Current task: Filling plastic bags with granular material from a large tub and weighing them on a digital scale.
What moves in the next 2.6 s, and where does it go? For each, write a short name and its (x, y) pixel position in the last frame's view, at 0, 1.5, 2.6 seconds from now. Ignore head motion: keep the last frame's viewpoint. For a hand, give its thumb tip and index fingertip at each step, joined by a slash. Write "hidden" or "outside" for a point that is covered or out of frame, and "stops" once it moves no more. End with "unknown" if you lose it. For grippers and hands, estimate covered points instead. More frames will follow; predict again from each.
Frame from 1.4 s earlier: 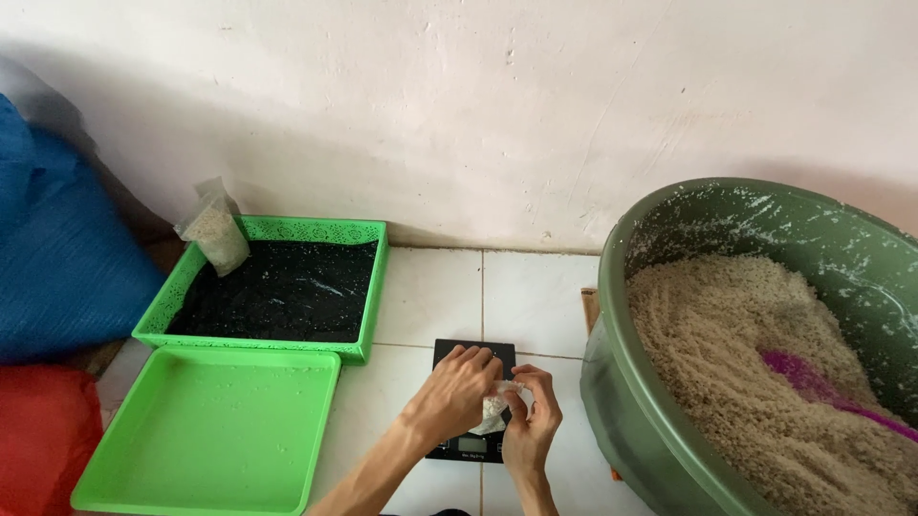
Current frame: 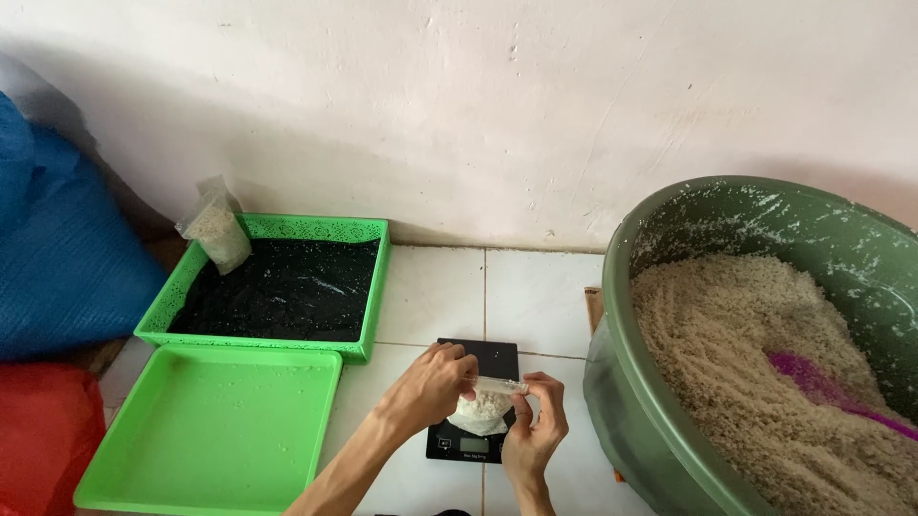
filled clear plastic bag: (482, 407) (495, 405) (458, 391)
left hand: (464, 386)/(464, 384) (493, 385)/(488, 378) (515, 396)/(520, 385)

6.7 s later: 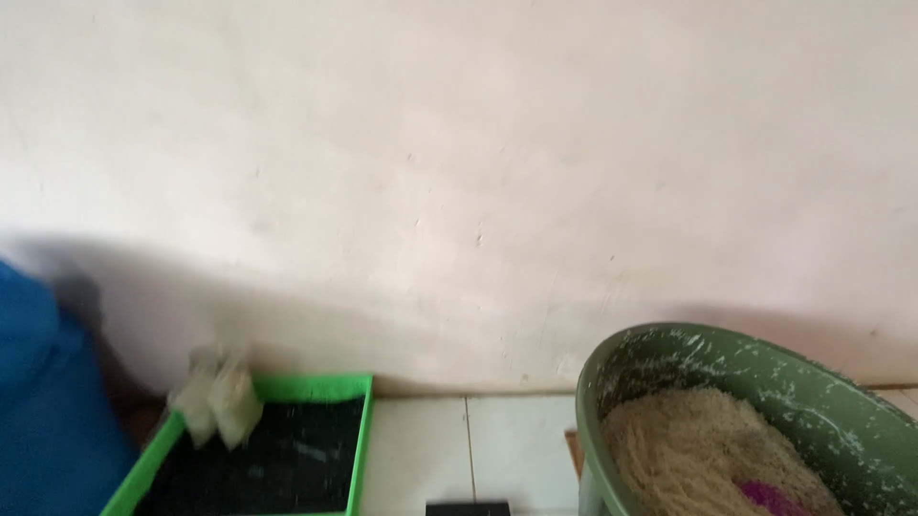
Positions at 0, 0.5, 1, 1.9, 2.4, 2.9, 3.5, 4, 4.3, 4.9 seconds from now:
clear plastic bag: hidden hidden hidden outside outside outside (673, 463) (836, 382) (787, 402) (755, 401)
pink plastic scoop: (772, 499) (772, 499) (772, 499) (772, 499) (772, 499) (772, 499) (772, 499) outside outside (811, 450)

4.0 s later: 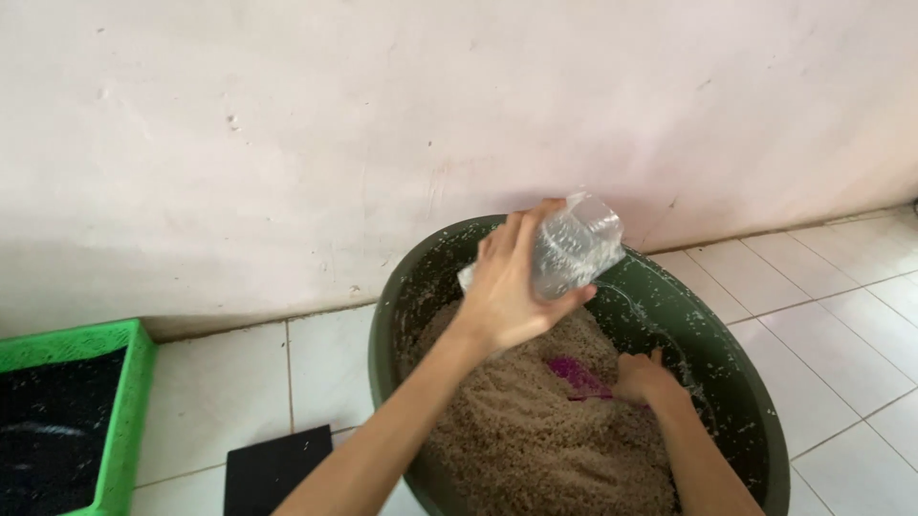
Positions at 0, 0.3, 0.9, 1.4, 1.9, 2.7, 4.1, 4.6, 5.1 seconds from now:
clear plastic bag: (568, 249) (553, 273) (532, 276) (530, 300) (545, 313) (541, 280) (547, 298) (542, 295) (539, 294)
pink plastic scoop: (579, 377) (584, 377) (590, 307) (575, 348) (604, 303) (589, 265) (593, 277) (589, 266) (560, 346)
left hand: (593, 294)/(560, 196) (565, 301)/(551, 237) (541, 304)/(514, 257) (539, 327)/(517, 283) (559, 352)/(522, 289) (543, 310)/(517, 257) (548, 330)/(524, 277) (540, 323)/(518, 273) (541, 322)/(516, 272)
right hand: (605, 401)/(630, 379) (603, 392)/(628, 375) (613, 317)/(631, 323) (614, 345)/(621, 357) (636, 317)/(652, 339) (625, 280)/(645, 304) (627, 294)/(643, 326) (624, 284)/(642, 302) (592, 352)/(606, 356)

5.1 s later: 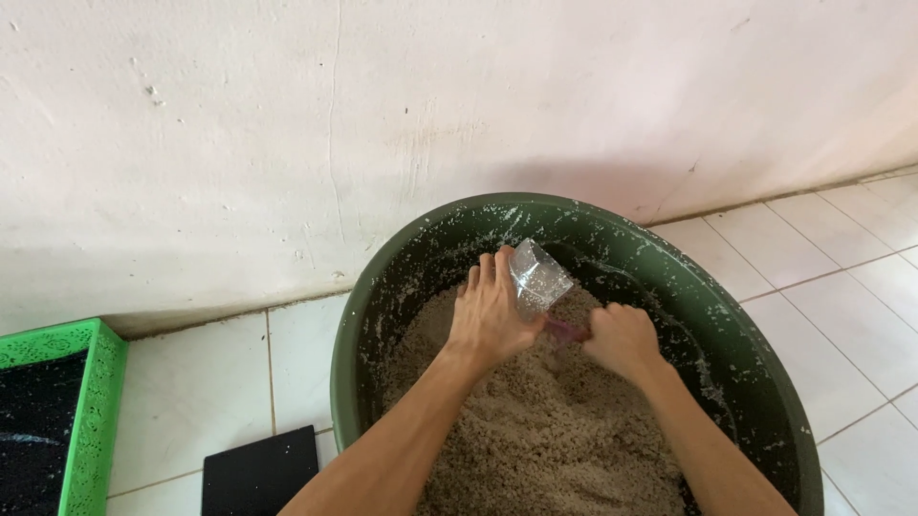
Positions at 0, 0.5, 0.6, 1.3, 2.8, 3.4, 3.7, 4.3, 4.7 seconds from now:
pink plastic scoop: (562, 331) (597, 296) (602, 282) (582, 270) (591, 317) (627, 244) (605, 251) (613, 265) (589, 337)
left hand: (538, 315)/(509, 257) (543, 323)/(511, 261) (545, 324)/(515, 262) (548, 326)/(515, 267) (554, 314)/(526, 251) (550, 320)/(520, 245) (551, 322)/(520, 246) (549, 312)/(518, 245) (540, 299)/(518, 238)
right hand: (598, 338)/(614, 343) (628, 309)/(637, 319) (640, 294)/(650, 314) (622, 279)/(645, 309) (634, 337)/(640, 349) (671, 263)/(682, 293) (664, 265)/(671, 295) (675, 281)/(676, 300) (602, 350)/(626, 339)

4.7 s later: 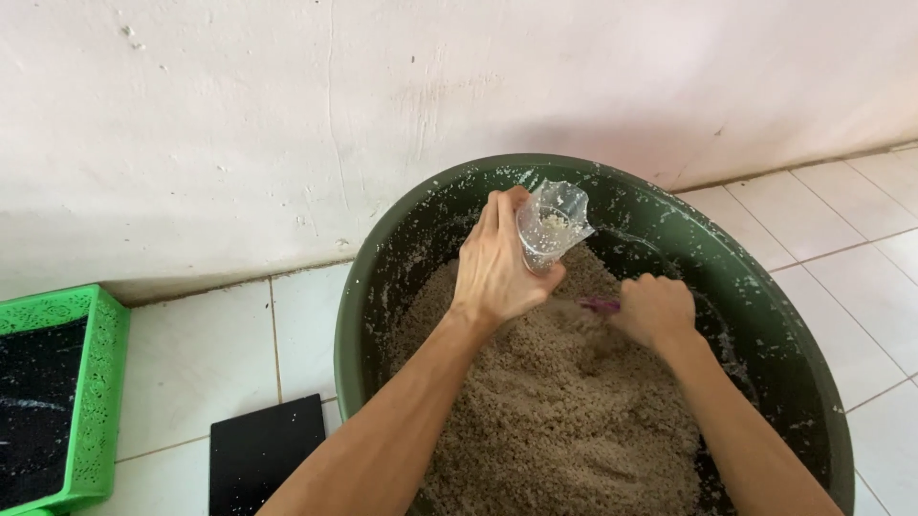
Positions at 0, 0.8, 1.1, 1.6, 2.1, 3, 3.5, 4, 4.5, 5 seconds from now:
clear plastic bag: (549, 231) (550, 241) (559, 242) (563, 242) (561, 242) (556, 238) (551, 239) (536, 278) stops
pink plastic scoop: (600, 305) (606, 275) (639, 227) (623, 211) (623, 213) (578, 280) (603, 283) (639, 211) (608, 210) (597, 212)
left hand: (550, 265)/(526, 200) (559, 278)/(528, 217) (560, 282)/(527, 215) (559, 278)/(531, 215) (559, 280)/(530, 214) (558, 275)/(534, 213) (559, 277)/(524, 219) (535, 210)/(520, 225) (535, 212)/(512, 232) (530, 210)/(511, 227)
right hand: (613, 319)/(639, 307) (660, 291)/(660, 312) (687, 242)/(700, 281) (682, 225)/(702, 262) (684, 235)/(702, 268) (600, 283)/(601, 285) (653, 300)/(647, 298) (684, 235)/(694, 270) (668, 224)/(677, 249) (668, 238)/(672, 251)

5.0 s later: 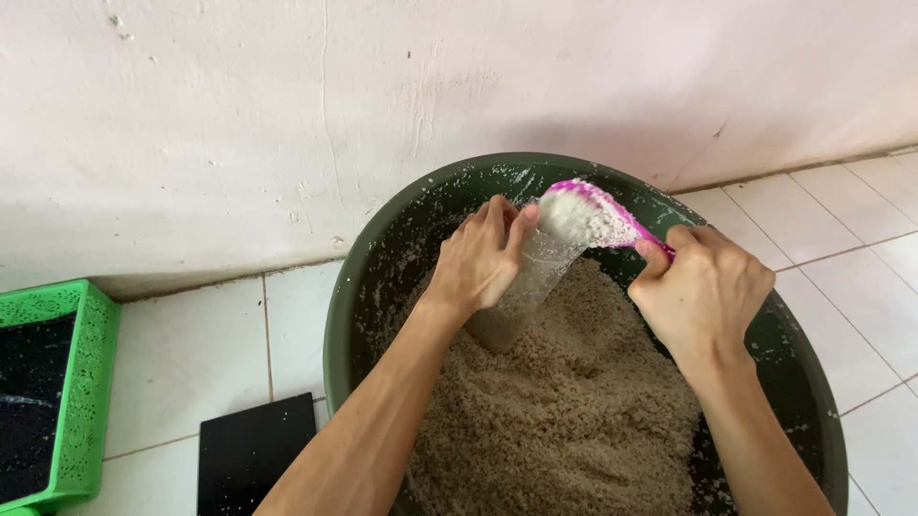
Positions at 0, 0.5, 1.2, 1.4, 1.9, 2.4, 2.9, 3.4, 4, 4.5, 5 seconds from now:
clear plastic bag: (529, 280) (526, 274) (534, 263) (551, 251) (561, 241) (554, 245) (573, 250) (575, 248) (573, 244) (567, 259) (552, 265)
pink plastic scoop: (597, 215) (610, 231) (582, 315) (597, 319) (601, 309) (609, 275) (658, 206) (649, 217) (649, 195) (582, 329) (596, 350)
left hand: (530, 210)/(509, 228) (512, 211)/(505, 224) (539, 298)/(525, 219) (563, 313)/(531, 214) (551, 279)/(540, 187) (559, 286)/(532, 198) (580, 295)/(544, 212) (560, 286)/(543, 216) (575, 287)/(540, 217) (537, 285)/(543, 228) (516, 229)/(531, 229)
right hand: (666, 243)/(671, 256) (669, 250)/(667, 271) (623, 313)/(641, 323) (644, 324)/(653, 337) (658, 321)/(657, 334) (651, 284)/(669, 314) (736, 234)/(730, 270) (712, 237)/(732, 272) (735, 235)/(733, 252) (617, 332)/(640, 329) (658, 348)/(676, 334)

